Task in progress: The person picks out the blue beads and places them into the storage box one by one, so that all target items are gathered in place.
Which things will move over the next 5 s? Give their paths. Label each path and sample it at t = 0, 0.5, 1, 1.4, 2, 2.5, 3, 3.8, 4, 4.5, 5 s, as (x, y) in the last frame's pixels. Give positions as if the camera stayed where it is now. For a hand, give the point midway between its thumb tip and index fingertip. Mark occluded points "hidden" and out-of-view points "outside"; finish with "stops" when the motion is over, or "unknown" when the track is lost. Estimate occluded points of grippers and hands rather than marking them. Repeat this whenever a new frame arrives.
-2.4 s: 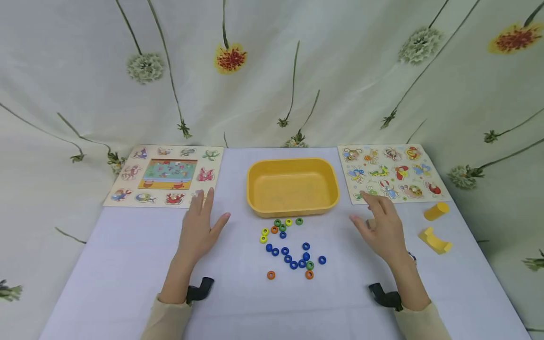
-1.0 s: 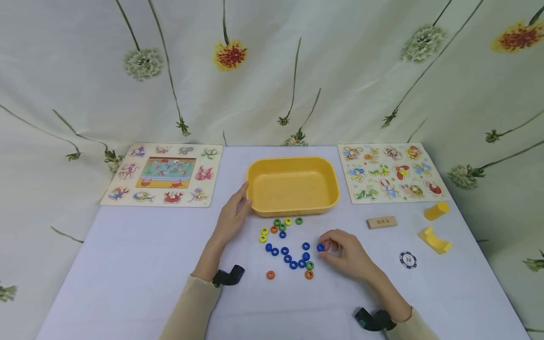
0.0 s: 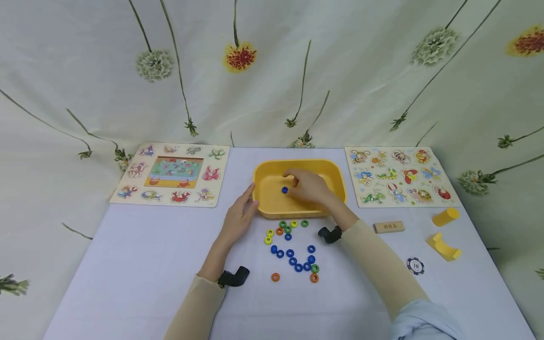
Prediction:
blue bead: (311, 248) (311, 248) (311, 248) (311, 248) (312, 244) (297, 185) (291, 189) stops
blue bead: (311, 259) (311, 259) (311, 259) (311, 259) (311, 259) (311, 259) (311, 259) (311, 259) (311, 259) (313, 260) (315, 246)
right hand: (275, 184) (304, 216) (300, 243) (299, 244) (299, 245) (286, 188) (280, 190) (305, 238) (302, 247) (299, 258) (302, 246)

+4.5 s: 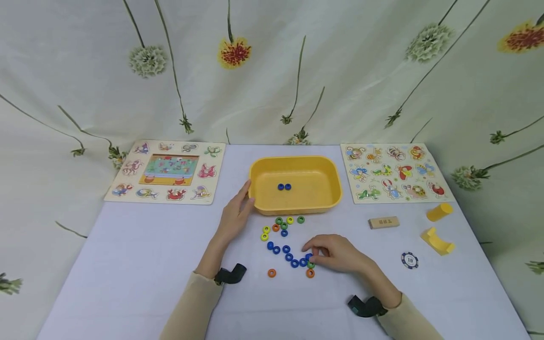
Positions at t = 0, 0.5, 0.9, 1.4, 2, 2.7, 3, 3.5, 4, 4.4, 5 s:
blue bead: (309, 256) (311, 243) (303, 185) (292, 186) stops
blue bead: (303, 262) (303, 262) (303, 262) (303, 262) (303, 262) (303, 262) (303, 262) (304, 234) (293, 191) (289, 191) (289, 191)
right hand: (295, 255) (298, 242) (290, 187) (280, 187) (295, 205) (289, 259) (287, 261) (290, 237) (280, 193) (279, 191) (297, 216)

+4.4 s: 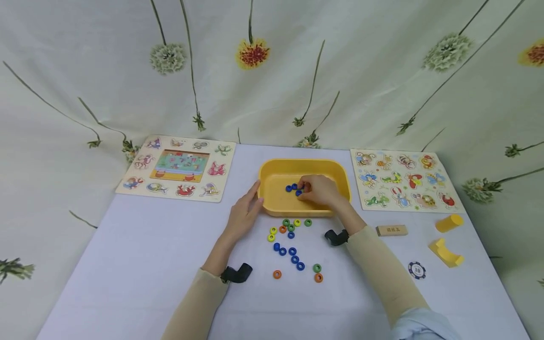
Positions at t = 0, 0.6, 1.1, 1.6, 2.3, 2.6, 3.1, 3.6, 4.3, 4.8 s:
blue bead: (300, 266) (300, 266) (300, 266) (300, 265) (313, 189) (308, 188) stops
right hand: (288, 193) (307, 219) (291, 257) (289, 266) (300, 192) (296, 190) (296, 189) (309, 204) (284, 253) (283, 262)

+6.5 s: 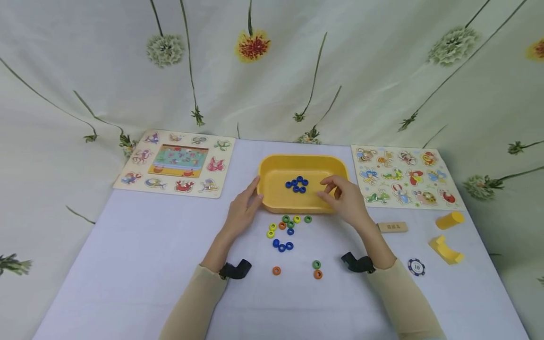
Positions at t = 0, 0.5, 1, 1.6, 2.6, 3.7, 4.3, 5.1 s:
blue bead: (289, 246) (289, 246) (290, 246) (298, 224) (308, 183) stops
blue bead: (281, 247) (281, 247) (281, 247) (281, 247) (281, 247) (281, 247) (284, 243) (308, 190)
right hand: (308, 190) (284, 236) (277, 246) (286, 225) (300, 184) (272, 242) (273, 244) (297, 192)

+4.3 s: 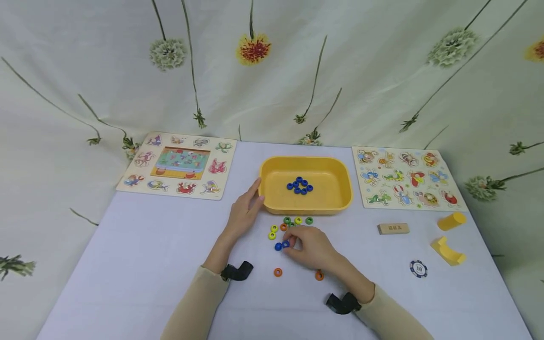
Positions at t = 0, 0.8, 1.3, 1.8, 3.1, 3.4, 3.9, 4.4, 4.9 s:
blue bead: (286, 244) (309, 191) stops
blue bead: (278, 246) (278, 246) (278, 246) (278, 246) (290, 233) (315, 188) stops
right hand: (274, 245) (298, 194) (303, 187) (285, 225) (279, 234) (302, 191) (302, 186) (298, 206) (280, 233)

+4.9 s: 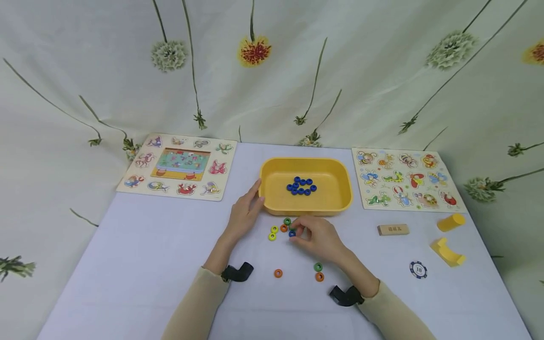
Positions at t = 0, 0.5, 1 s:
blue bead: (292, 233) (292, 234) (315, 186)
right hand: (280, 234) (281, 236) (303, 190)

